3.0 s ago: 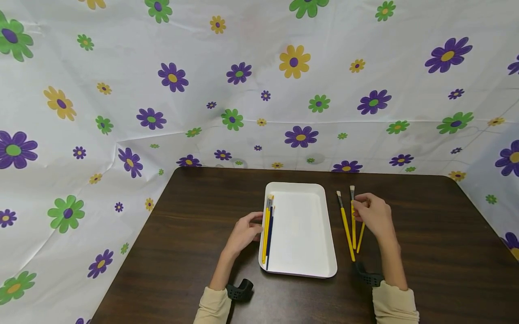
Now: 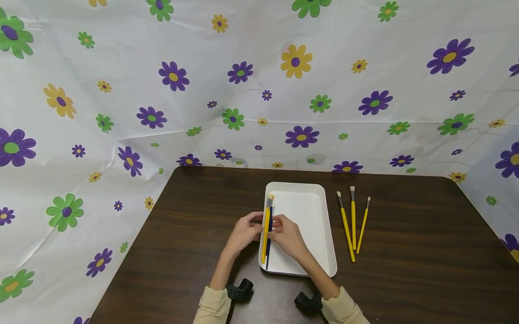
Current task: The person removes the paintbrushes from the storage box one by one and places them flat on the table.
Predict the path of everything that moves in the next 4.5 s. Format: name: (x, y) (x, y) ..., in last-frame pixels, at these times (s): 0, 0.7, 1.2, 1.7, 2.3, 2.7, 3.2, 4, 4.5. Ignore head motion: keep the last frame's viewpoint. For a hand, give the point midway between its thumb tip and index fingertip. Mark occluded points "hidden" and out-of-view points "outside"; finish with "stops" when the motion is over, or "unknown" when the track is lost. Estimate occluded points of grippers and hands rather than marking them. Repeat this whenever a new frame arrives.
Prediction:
thin yellow paintbrush: (264, 232) (265, 231) (266, 232) (268, 232) (269, 231) (271, 229) (273, 225) (290, 211) (307, 206)
right hand: (273, 228) (269, 230) (269, 232) (270, 232) (272, 231) (274, 231) (277, 227) (294, 213) (311, 207)

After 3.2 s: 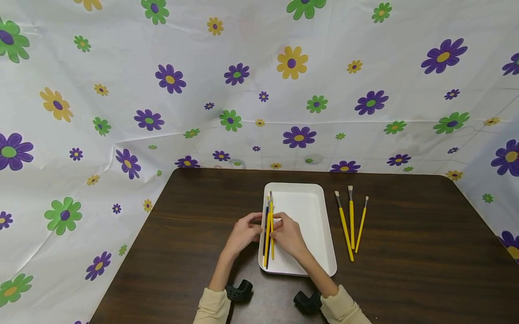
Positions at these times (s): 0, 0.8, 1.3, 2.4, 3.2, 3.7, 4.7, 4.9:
thin yellow paintbrush: (272, 226) (289, 212) (305, 206) (333, 197) (362, 197) (370, 202) (376, 218) hidden
right hand: (275, 227) (292, 214) (309, 207) (337, 200) (366, 202) (375, 206) (385, 223) unknown

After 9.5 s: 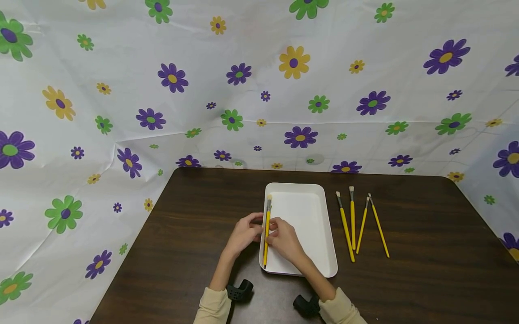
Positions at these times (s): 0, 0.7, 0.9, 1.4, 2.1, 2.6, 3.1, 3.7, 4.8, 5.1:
wide yellow paintbrush: (267, 230) (266, 230) (266, 230) (266, 229) (266, 229) (267, 230) (275, 227) (288, 210) (319, 198) (330, 196)
right hand: (271, 232) (270, 234) (270, 234) (269, 235) (268, 236) (269, 235) (278, 227) (293, 215) (324, 202) (335, 200)

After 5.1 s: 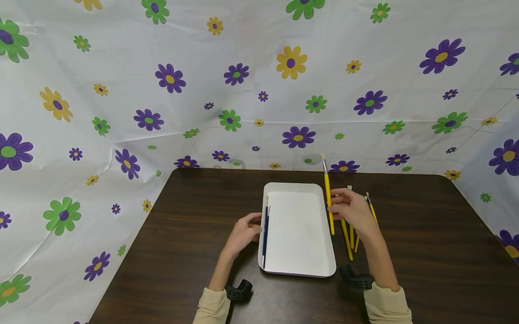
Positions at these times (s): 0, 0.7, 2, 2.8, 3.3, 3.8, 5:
wide yellow paintbrush: (328, 195) (350, 195) (376, 202) (384, 216) (383, 219) stops
right hand: (333, 199) (355, 200) (384, 209) (395, 220) unknown

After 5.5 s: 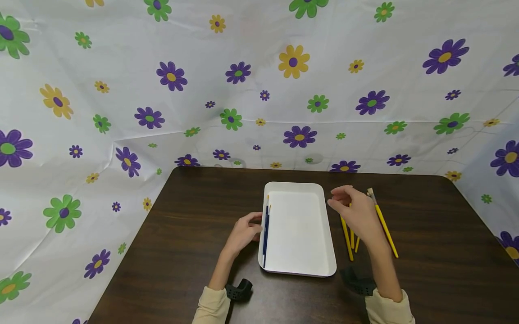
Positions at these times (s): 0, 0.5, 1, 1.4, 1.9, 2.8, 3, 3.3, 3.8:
right hand: (336, 199) (311, 208) (293, 218) (283, 223) (275, 228) (269, 232) stops

